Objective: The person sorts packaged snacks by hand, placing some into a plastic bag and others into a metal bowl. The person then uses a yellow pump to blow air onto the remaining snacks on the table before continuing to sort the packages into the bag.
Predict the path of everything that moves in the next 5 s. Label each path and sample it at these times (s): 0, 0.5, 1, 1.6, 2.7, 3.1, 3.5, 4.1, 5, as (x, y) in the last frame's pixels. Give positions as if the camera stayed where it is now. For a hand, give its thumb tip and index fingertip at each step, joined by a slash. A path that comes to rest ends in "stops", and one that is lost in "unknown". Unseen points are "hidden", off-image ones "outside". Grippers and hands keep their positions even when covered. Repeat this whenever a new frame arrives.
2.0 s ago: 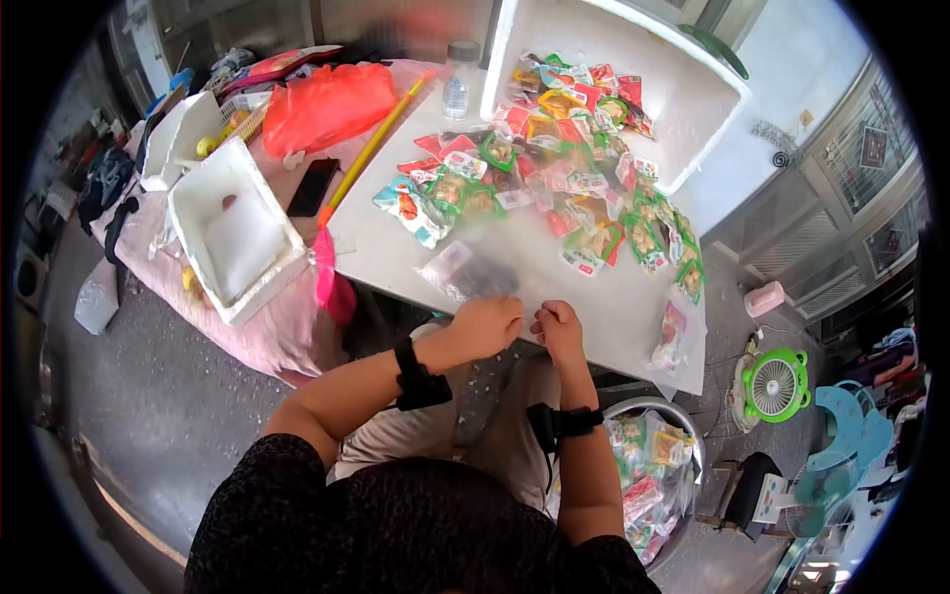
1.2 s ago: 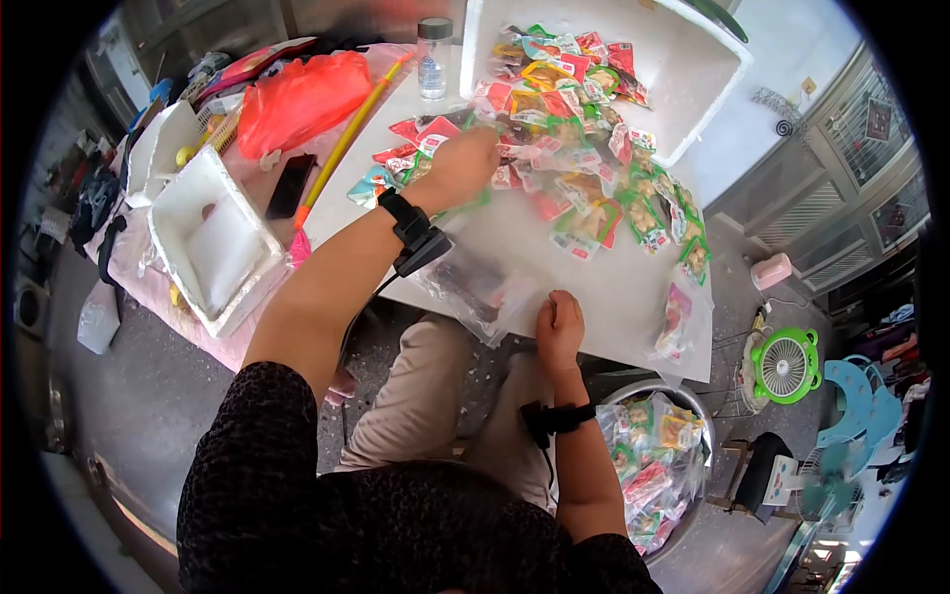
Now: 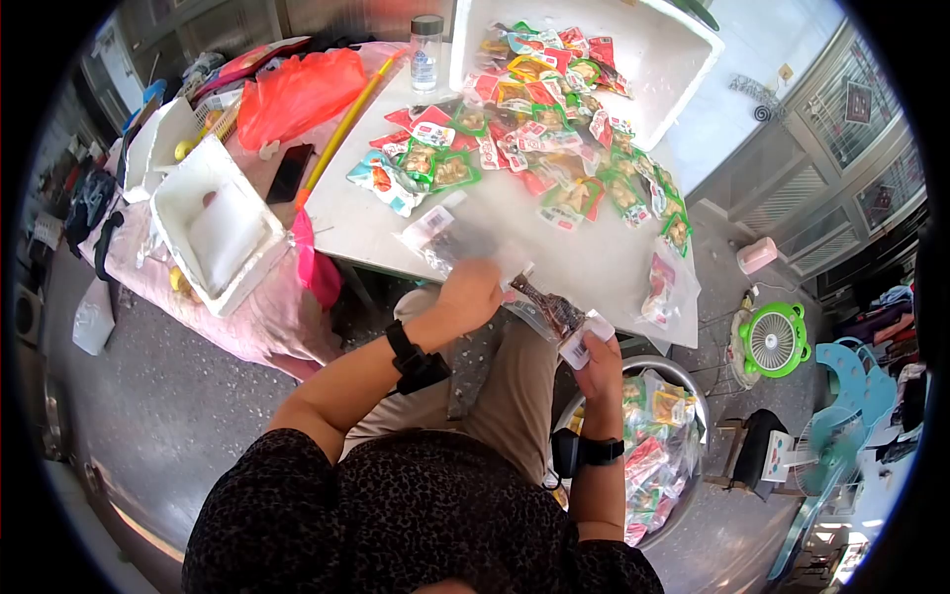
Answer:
clear plastic bag with dark snacks: (463, 249) (462, 251) (463, 245) (457, 249) (458, 250) (459, 246) (499, 279) (481, 258) (539, 303)
dark brown snack packet with white label: (558, 313) (550, 313) (547, 293) (509, 280) (468, 245) (477, 248) (485, 250) (499, 254) (567, 305)
left hand: (499, 286)/(491, 285) (487, 276)/(487, 275) (492, 287)/(495, 277) (493, 296)/(493, 289) (492, 299)/(497, 292) (473, 242)/(479, 244) (485, 258)/(490, 260) (495, 290)/(497, 294) (540, 389)/(549, 382)
right hand: (586, 332)/(585, 313) (581, 322)/(576, 304) (571, 305)/(570, 290) (532, 290)/(532, 274) (499, 279)/(492, 275) (536, 274)/(530, 275) (537, 283)/(543, 273) (500, 319)/(500, 313) (571, 347)/(553, 334)

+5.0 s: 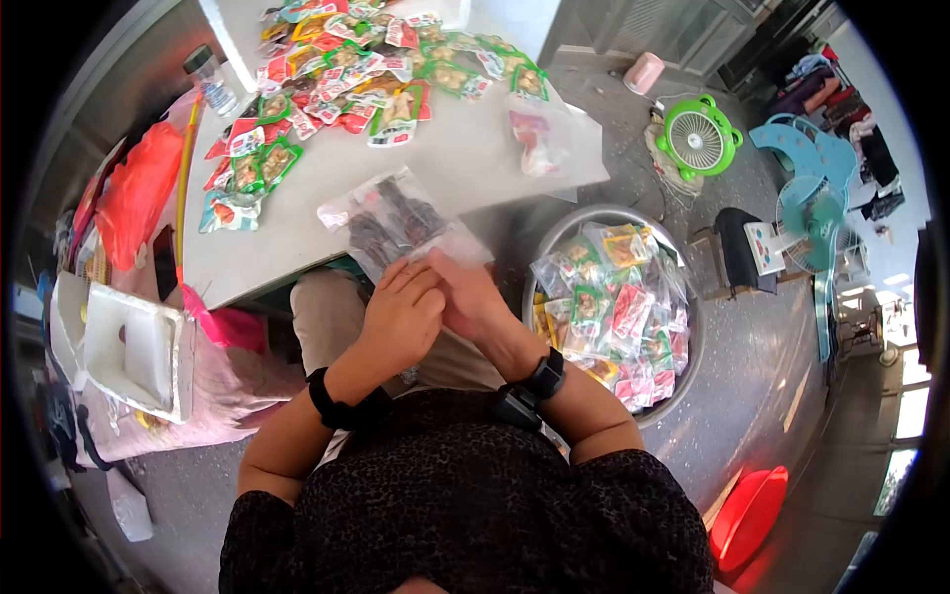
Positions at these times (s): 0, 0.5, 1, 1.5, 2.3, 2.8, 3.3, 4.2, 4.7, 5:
clear plastic bag with dark snacks: (398, 226) (548, 247) (651, 338) (684, 331) hidden hidden hidden hidden hidden hidden
dark brown snack packet with white label: (411, 212) (561, 238) (659, 335) hidden hidden hidden hidden hidden hidden hidden
clear plastic zip bag: hidden hidden hidden hidden hidden (129, 362) (188, 273) (268, 260) (223, 270) (242, 270)
left hand: (436, 309)/(439, 297) (381, 308)/(384, 294) (327, 322)/(331, 309) (318, 326)/(321, 312) (166, 339)/(151, 328) (149, 367)/(152, 368) (213, 299)/(215, 293) (287, 266)/(287, 262) (261, 273)/(254, 261) (280, 278)/(272, 270)
right hand: (439, 250)/(420, 247) (594, 273)/(587, 258) (666, 360)/(666, 351) (692, 380)/(691, 381) (519, 228)/(516, 219) (440, 260)/(435, 250) (336, 252)/(335, 244) (311, 241)/(311, 248) (306, 193)/(307, 188) (294, 147)/(308, 140)

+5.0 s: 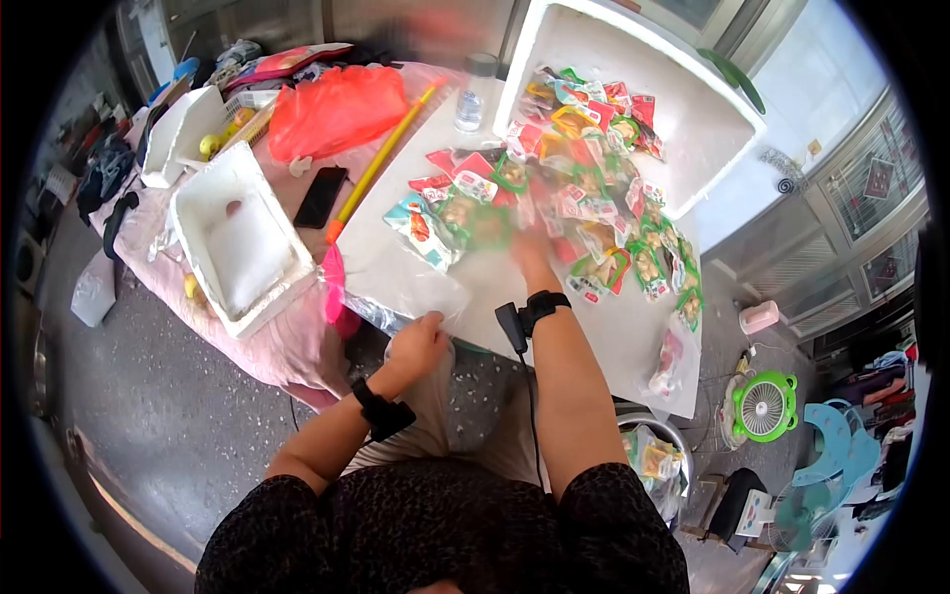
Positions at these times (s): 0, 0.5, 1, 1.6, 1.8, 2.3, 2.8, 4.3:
clear plastic zip bag: (411, 297) (429, 287) (484, 291) (481, 297) (483, 296) (490, 302) (495, 300) (499, 277)
green snack packet: (488, 226) (539, 272) (543, 349) (537, 341) (538, 344) (541, 343) (515, 322) (497, 283)
left hand: (440, 334)/(436, 320) (453, 320)/(453, 311) (506, 323)/(505, 315) (513, 328)/(509, 324) (514, 329)/(510, 327) (518, 334)/(519, 329) (514, 335)/(521, 325) (462, 201)/(453, 200)
right hand: (510, 228)/(521, 230) (566, 263)/(569, 252) (555, 316)/(548, 309) (569, 327)/(583, 317) (557, 364)/(557, 355) (559, 350)/(558, 333) (540, 340)/(538, 335) (557, 337)/(560, 327)

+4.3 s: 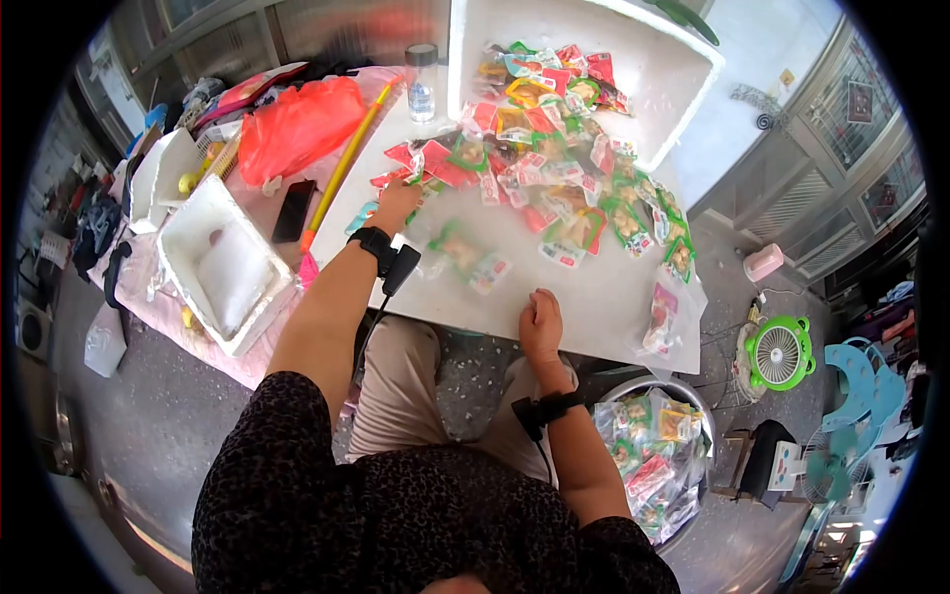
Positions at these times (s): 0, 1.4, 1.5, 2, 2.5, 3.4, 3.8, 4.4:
clear plastic zip bag: (463, 255) (462, 276) (463, 276) (474, 281) (470, 284) (467, 282) (507, 272) (542, 350)
green snack packet: (469, 255) (469, 255) (469, 255) (472, 273) (465, 291) (453, 281) (469, 299) (502, 338)
green snack packet: (414, 181) (555, 308) (554, 310) (521, 307) (485, 279) (485, 277) (508, 303) (561, 361)
left hand: (417, 188)/(411, 189) (507, 303)/(505, 305) (504, 299)/(502, 301) (518, 320)/(515, 316) (505, 337)/(503, 335) (475, 345)/(483, 332) (463, 267)/(469, 256) (501, 335)/(517, 331)
right hand: (532, 306)/(534, 296) (568, 316)/(568, 300) (568, 318)/(567, 302) (534, 309)/(533, 295) (520, 311)/(515, 314) (533, 302)/(525, 287) (555, 278)/(555, 269) (601, 359)/(600, 346)

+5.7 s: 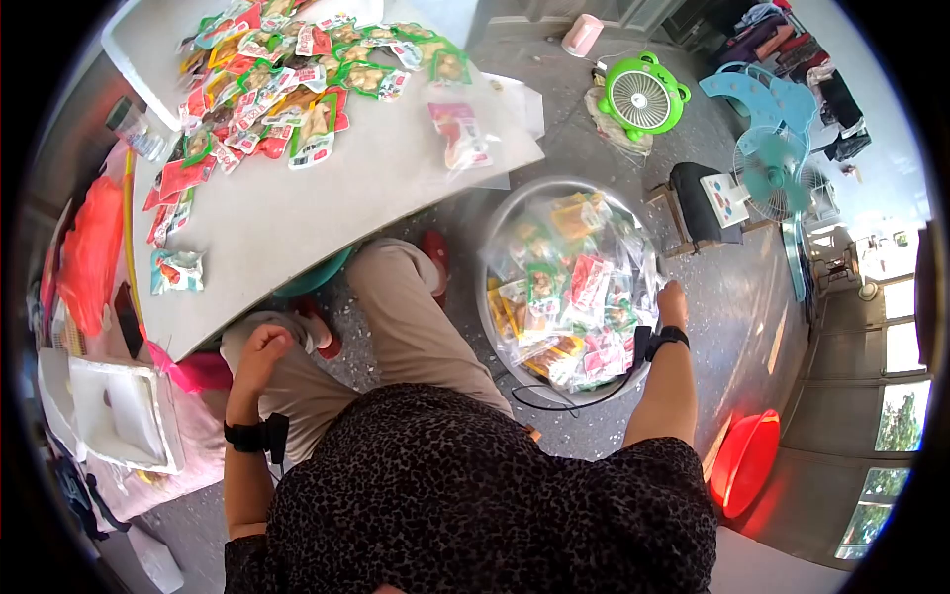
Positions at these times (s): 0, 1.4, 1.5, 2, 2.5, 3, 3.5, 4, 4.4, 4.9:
clear plastic zip bag: hidden (120, 427) (119, 428) (107, 382) (205, 306) (212, 262) (214, 266) (215, 265) (224, 262) (236, 255)
light green packet with pale snack: (315, 131) (315, 131) (315, 131) (315, 131) (315, 131) (315, 131) (315, 132) (300, 174) (312, 234) (309, 192)
left hand: (281, 339)/(286, 334) (142, 425)/(144, 424) (141, 428)/(143, 428) (137, 384)/(137, 396) (243, 284)/(236, 298) (250, 264)/(245, 260) (253, 265)/(249, 261) (253, 265)/(249, 263) (259, 264)/(254, 262) (270, 256)/(266, 250)
right hand: (666, 291)/(667, 287) (367, 291)/(363, 282) (366, 291)/(363, 282) (342, 287)/(338, 273) (238, 267)/(239, 271) (279, 199)/(276, 183) (315, 177)/(319, 167) (295, 227)/(295, 188) (330, 281)/(313, 254) (335, 209)/(321, 199)

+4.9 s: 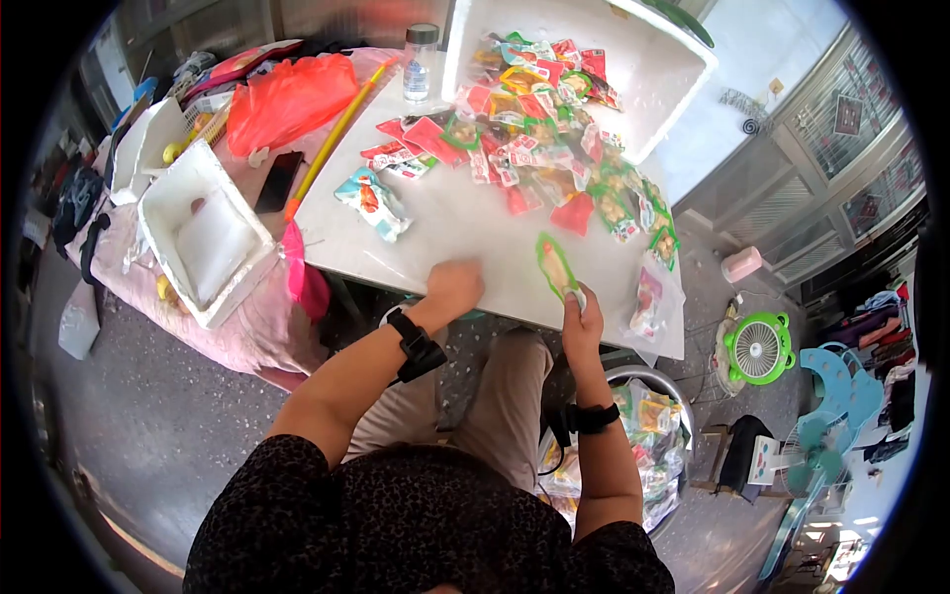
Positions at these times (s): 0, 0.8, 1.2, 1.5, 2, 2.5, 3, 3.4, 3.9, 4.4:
clear plastic zip bag: (448, 249) (451, 254) (455, 255) (452, 256) (468, 268) (478, 257) (470, 245) (471, 249) (473, 248) (467, 243)
light green packet with pale snack: (558, 270) (519, 304) (550, 297) (529, 302) (510, 284) (493, 261) (480, 245) stops
yellow snack packet: hidden hidden hidden hidden hidden hidden hidden (548, 186) (534, 209) (527, 233)
left hand: (475, 278)/(474, 270) (483, 290)/(502, 278) (482, 291)/(502, 270) (488, 287)/(492, 257) (499, 304)/(515, 286) (499, 300)/(514, 286) (492, 296)/(501, 283) stops
right hand: (568, 299)/(566, 284) (538, 322)/(536, 312) (568, 321)/(567, 308) (553, 319)/(551, 308) (536, 287)/(534, 275) (531, 286)/(530, 280) (600, 226)/(606, 221) (554, 204)/(564, 187) (542, 241)/(540, 232) (574, 187)/(589, 180)

